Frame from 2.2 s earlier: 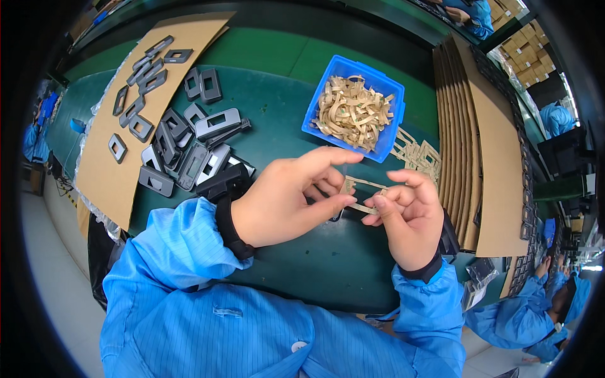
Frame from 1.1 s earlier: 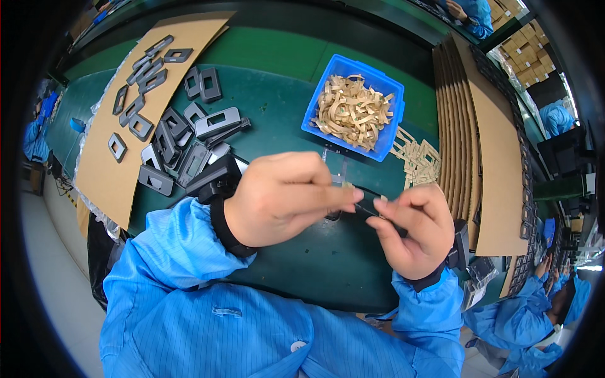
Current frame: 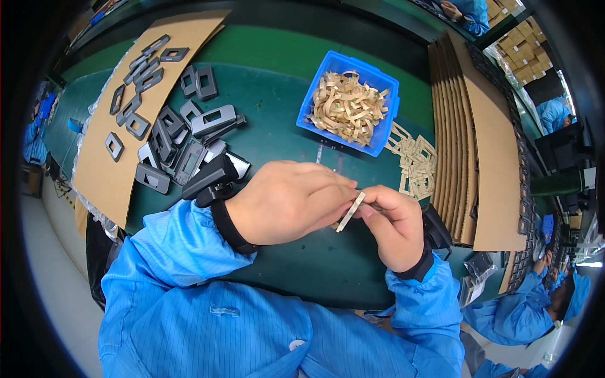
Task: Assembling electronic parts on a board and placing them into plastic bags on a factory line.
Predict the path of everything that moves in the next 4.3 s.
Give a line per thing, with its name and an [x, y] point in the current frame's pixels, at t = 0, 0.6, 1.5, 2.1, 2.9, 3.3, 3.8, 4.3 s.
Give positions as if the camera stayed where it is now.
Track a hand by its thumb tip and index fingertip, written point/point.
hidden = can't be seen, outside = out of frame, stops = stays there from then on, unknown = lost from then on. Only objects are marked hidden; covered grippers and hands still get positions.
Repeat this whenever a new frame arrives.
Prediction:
black adhesive frame gasket: [357, 208] [361, 207] [361, 199] [389, 186] [369, 197] [359, 202] [358, 184] [373, 193]
tan backing paper liner: [351, 212] [358, 216] [359, 216] [384, 204] [362, 200] [351, 198] hidden hidden
left hand: [338, 206]/[350, 192] [347, 197]/[351, 192] [312, 231]/[328, 205] [350, 200]/[359, 190] [352, 208]/[351, 204] [338, 205]/[338, 203] [311, 122]/[312, 118] [333, 136]/[340, 124]
right hand: [363, 207]/[354, 203] [366, 200]/[358, 210] [382, 201]/[369, 210] [413, 188]/[393, 190] [371, 206]/[374, 201] [365, 207]/[368, 201] [365, 199]/[369, 196] [378, 202]/[382, 202]

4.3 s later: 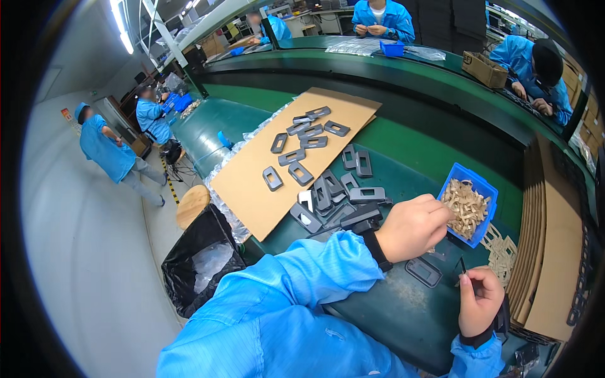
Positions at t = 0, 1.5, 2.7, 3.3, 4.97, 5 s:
left hand: [443, 222]/[449, 214] [397, 226]/[428, 244] [357, 360]/[380, 341] [365, 315]/[391, 295] [384, 257]/[401, 268] [385, 259]/[402, 269]

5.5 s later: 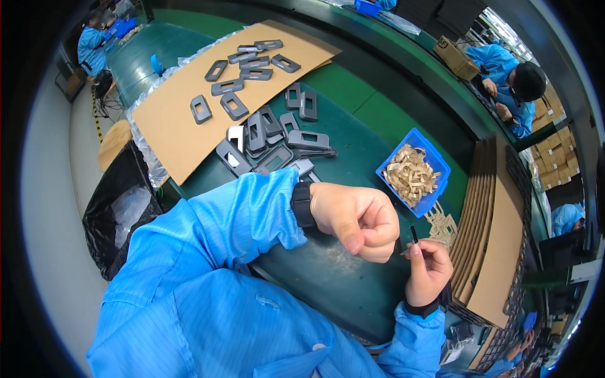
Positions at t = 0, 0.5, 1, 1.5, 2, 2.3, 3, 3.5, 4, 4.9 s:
black adhesive frame gasket: [410, 239] [404, 237] [399, 236] [401, 235] [403, 234] [398, 238] [403, 233] [405, 239] [383, 237] [387, 241]
left hand: [353, 258]/[350, 234] [378, 235]/[395, 244] [377, 202]/[408, 211] [316, 219]/[408, 235] [399, 231]/[409, 216] [398, 241]/[405, 233] [403, 210]/[392, 226] [404, 213]/[400, 223] [373, 224]/[376, 165] [306, 125]/[300, 165]

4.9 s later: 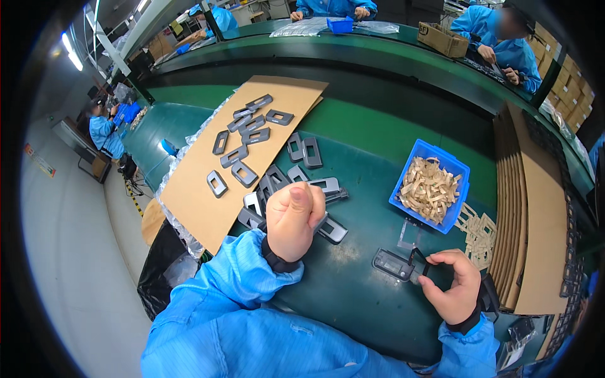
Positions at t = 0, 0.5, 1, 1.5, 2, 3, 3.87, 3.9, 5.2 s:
black adhesive frame gasket: [418, 265] [418, 264] [423, 264] [422, 269] [422, 269] [412, 264] [409, 265] [409, 265] [406, 271]
left hand: [294, 187]/[306, 220] [303, 198]/[310, 225] [234, 360]/[208, 321] [240, 340]/[219, 295] [278, 165]/[301, 190] [342, 256]/[383, 234] [370, 278]/[387, 239] [370, 279]/[388, 240] [317, 296]/[371, 241]
right hand: [421, 280]/[434, 260] [421, 279]/[435, 261] [423, 280]/[437, 260] [423, 285]/[436, 263] [423, 284]/[435, 266] [419, 277]/[428, 256] [417, 279]/[427, 257] [417, 279]/[427, 257] [411, 287]/[420, 267]

